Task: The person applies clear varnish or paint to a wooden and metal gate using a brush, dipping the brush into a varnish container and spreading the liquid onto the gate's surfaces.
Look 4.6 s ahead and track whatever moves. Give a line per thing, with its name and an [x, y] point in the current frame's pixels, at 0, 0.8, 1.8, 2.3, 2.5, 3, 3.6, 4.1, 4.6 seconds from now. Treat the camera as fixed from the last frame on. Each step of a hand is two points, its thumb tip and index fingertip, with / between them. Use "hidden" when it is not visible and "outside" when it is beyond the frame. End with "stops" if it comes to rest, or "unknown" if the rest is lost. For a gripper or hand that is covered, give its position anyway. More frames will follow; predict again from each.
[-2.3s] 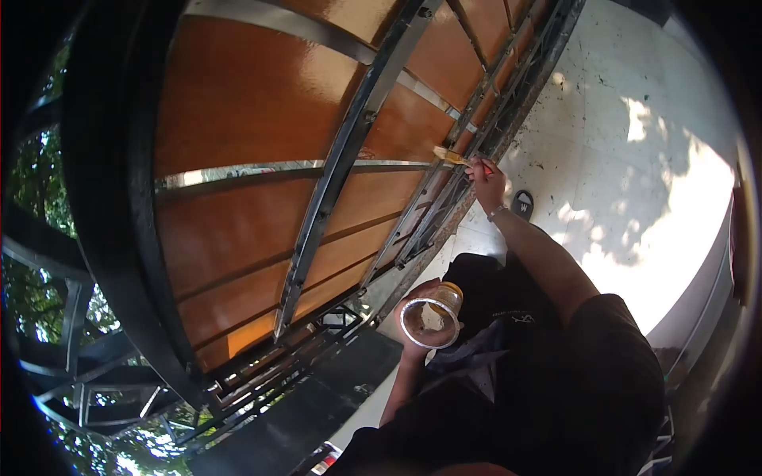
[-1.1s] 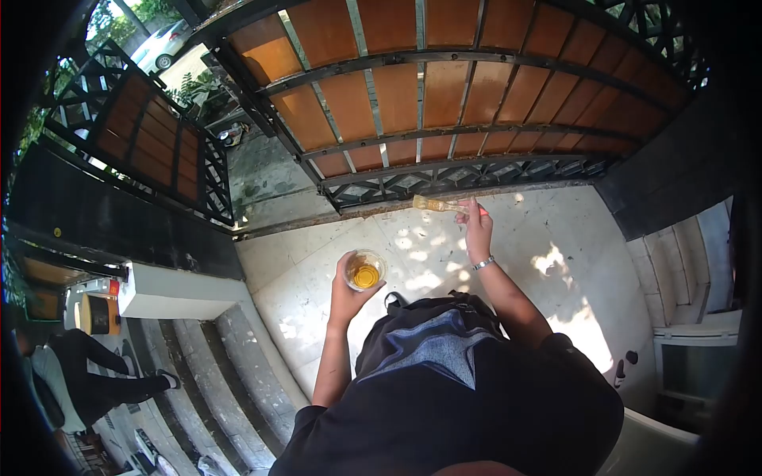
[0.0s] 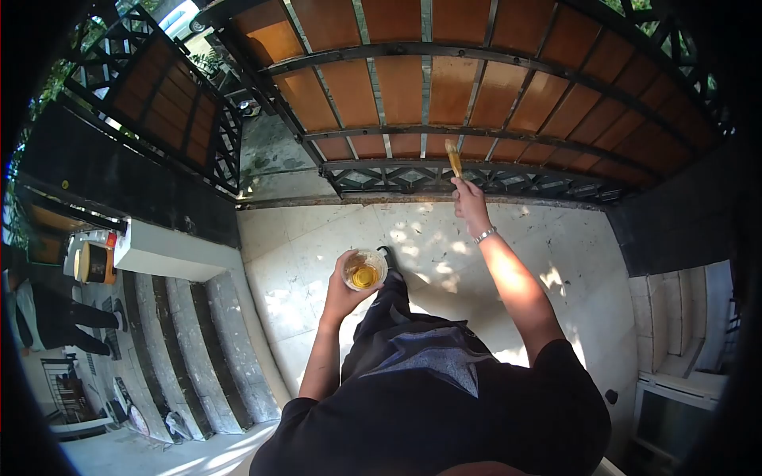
paintbrush with red-tipped handle: [456, 167] [445, 123] [449, 128] [458, 127] [448, 140] [437, 150] [449, 326] [405, 367] [388, 364]
clear plastic cup of varnish: [364, 273] hidden [327, 163] [331, 165] [333, 165] [350, 194] [366, 305] [384, 329] [383, 340]
right hand: [458, 179]/[451, 181] [439, 129]/[441, 135] [450, 132]/[452, 137] [459, 127]/[459, 134] [449, 146]/[449, 153] [443, 171]/[437, 165] [448, 332]/[453, 318] [411, 371]/[417, 366] [394, 368]/[398, 366]

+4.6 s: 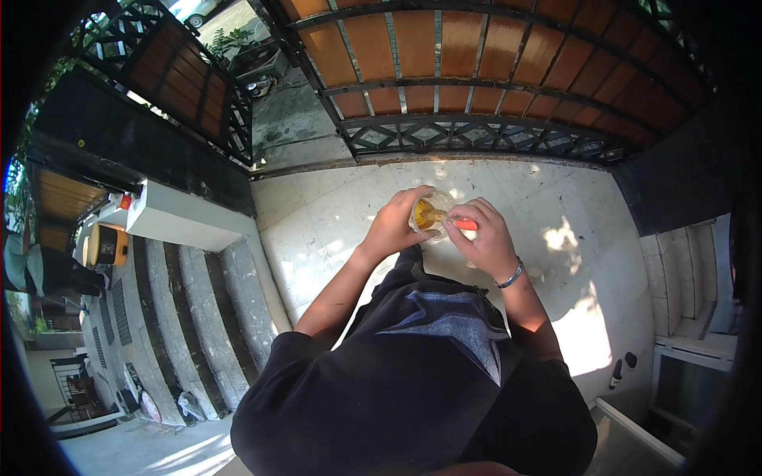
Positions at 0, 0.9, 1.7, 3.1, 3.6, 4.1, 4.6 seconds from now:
paintbrush with red-tipped handle: [445, 218] [401, 197] [303, 110] [401, 38] [408, 76] [404, 39] [410, 73]
clear plastic cup of varnish: [431, 215] [370, 196] [276, 108] [315, 41] [313, 43] stops
left hand: [431, 232]/[430, 188] [383, 212]/[364, 175] [287, 119]/[275, 96] [314, 56]/[325, 32] stops
right hand: [451, 224]/[456, 217] [410, 204]/[414, 195] [323, 109]/[316, 107] [403, 46]/[405, 45] [409, 79]/[411, 81] [410, 48]/[411, 46] [412, 76]/[415, 77]

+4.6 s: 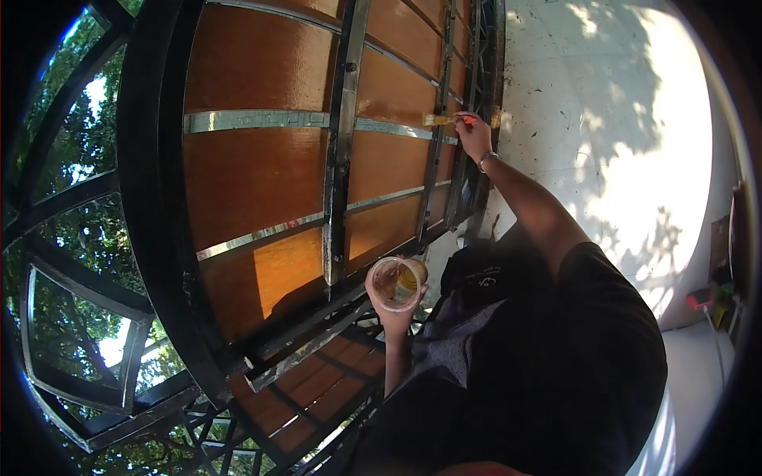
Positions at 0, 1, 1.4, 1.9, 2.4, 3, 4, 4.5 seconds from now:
paintbrush with red-tipped handle: [449, 120] [428, 114] [410, 98] [415, 104] [417, 114] [415, 72] [432, 91] [428, 97]
right hand: [457, 118]/[456, 115] [444, 111]/[440, 109] [431, 97]/[427, 93] [426, 102]/[423, 99] [433, 115]/[429, 110] [427, 67]/[424, 68] [438, 86]/[433, 87] [444, 94]/[438, 93]

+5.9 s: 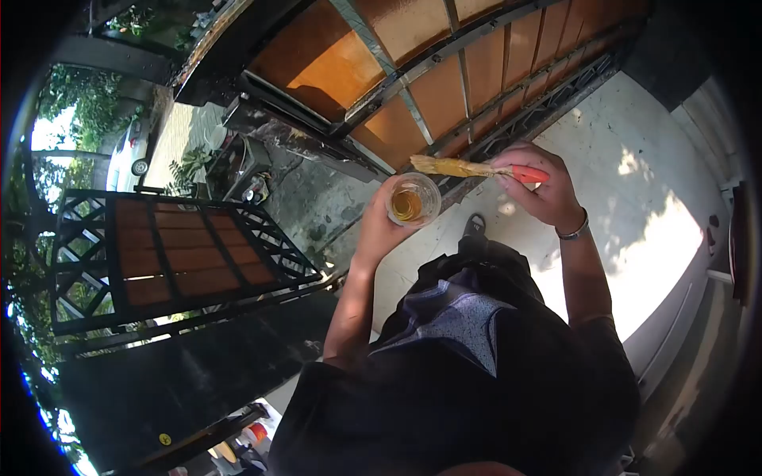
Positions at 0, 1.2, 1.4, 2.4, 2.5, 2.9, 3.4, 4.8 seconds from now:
paintbrush with red-tipped handle: [476, 169] [539, 183] [548, 167] [507, 63] [502, 67] [513, 89] [498, 76] [505, 54]
clear plastic cup of varnish: [412, 201] [506, 192] [522, 173] [473, 93] [475, 94] [445, 118] [436, 128] [453, 117]
left hand: [426, 221]/[402, 179] [526, 205]/[495, 173] [538, 184]/[510, 153] [487, 121]/[469, 79] [486, 121]/[474, 83] [454, 143]/[467, 113] [429, 148]/[461, 120] [461, 146]/[454, 101]
right hand: [505, 173]/[499, 158] [566, 185]/[556, 181] [575, 173]/[566, 168] [523, 79]/[519, 75] [519, 84]/[515, 82] [523, 102]/[522, 101] [511, 89]/[509, 88] [517, 68]/[515, 66]

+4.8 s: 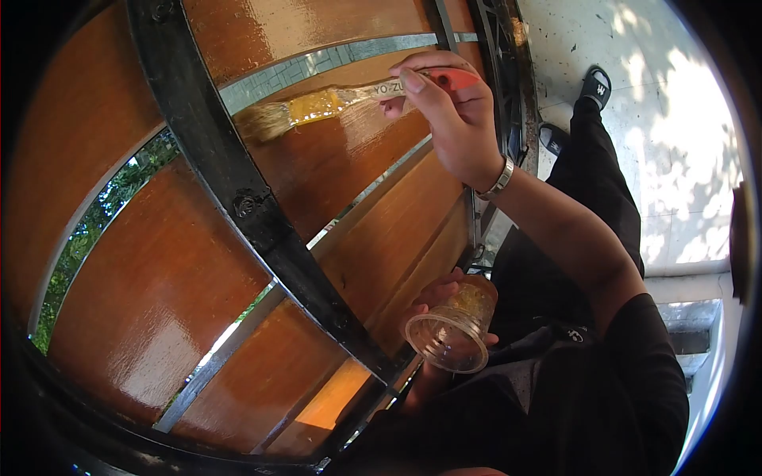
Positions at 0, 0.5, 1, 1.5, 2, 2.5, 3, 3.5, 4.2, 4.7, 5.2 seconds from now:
paintbrush with red-tipped handle: [355, 96] [461, 76] [456, 60] [407, 67] [474, 52] [470, 113] [478, 75] [486, 78] [487, 88] [486, 124] [477, 48]
clear plastic cup of varnish: [454, 326] [464, 328] [462, 324] [461, 318] [464, 318] [465, 316] [467, 316] [463, 315] stops
left hand: [499, 344]/[430, 300] [507, 355]/[447, 304] [505, 345]/[450, 292] [510, 326]/[467, 282] [505, 343]/[451, 287] [512, 329]/[443, 287] [513, 336]/[444, 294] [509, 325]/[445, 288] [500, 341]/[478, 288] [491, 347]/[478, 289] [503, 333]/[436, 283]
right hand: [411, 79]/[400, 68] [480, 79]/[479, 69] [483, 58]/[480, 54] [445, 67]/[439, 50] [495, 52]/[495, 47] [510, 113]/[503, 104] [496, 78]/[494, 71] [504, 81]/[503, 74] [500, 90]/[498, 81] [506, 134]/[505, 126] [497, 54]/[495, 45]

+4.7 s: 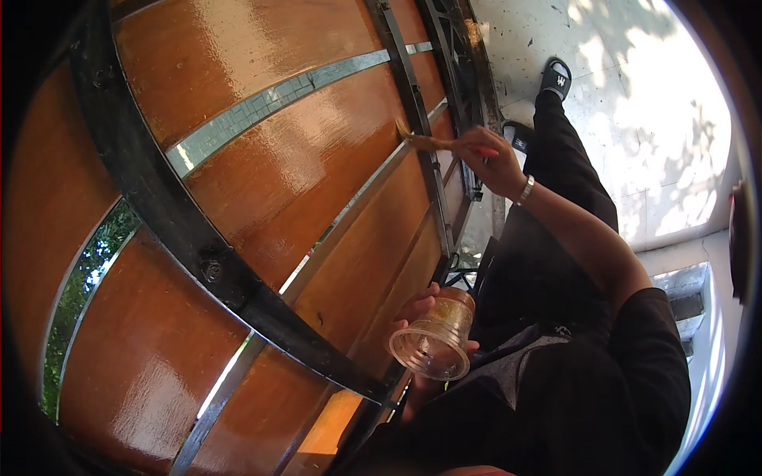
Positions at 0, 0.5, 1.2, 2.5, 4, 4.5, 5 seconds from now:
paintbrush with red-tipped handle: [443, 144] [427, 68] [406, 76] [413, 146] outside outside [535, 454]
clear plastic cup of varnish: [435, 336] [436, 335] [441, 334] [435, 377] [565, 457] [536, 450] [520, 445]
left hand: [469, 365]/[448, 314] [479, 350]/[407, 314] [487, 349]/[415, 318] [472, 378]/[413, 369] [580, 452]/[547, 464] [548, 447]/[520, 452] [535, 443]/[504, 446]
right hand: [464, 151]/[463, 143] [448, 72]/[446, 62] [427, 76]/[428, 67] [440, 142]/[437, 134] outside [546, 475]/outside [544, 465]/[541, 459]

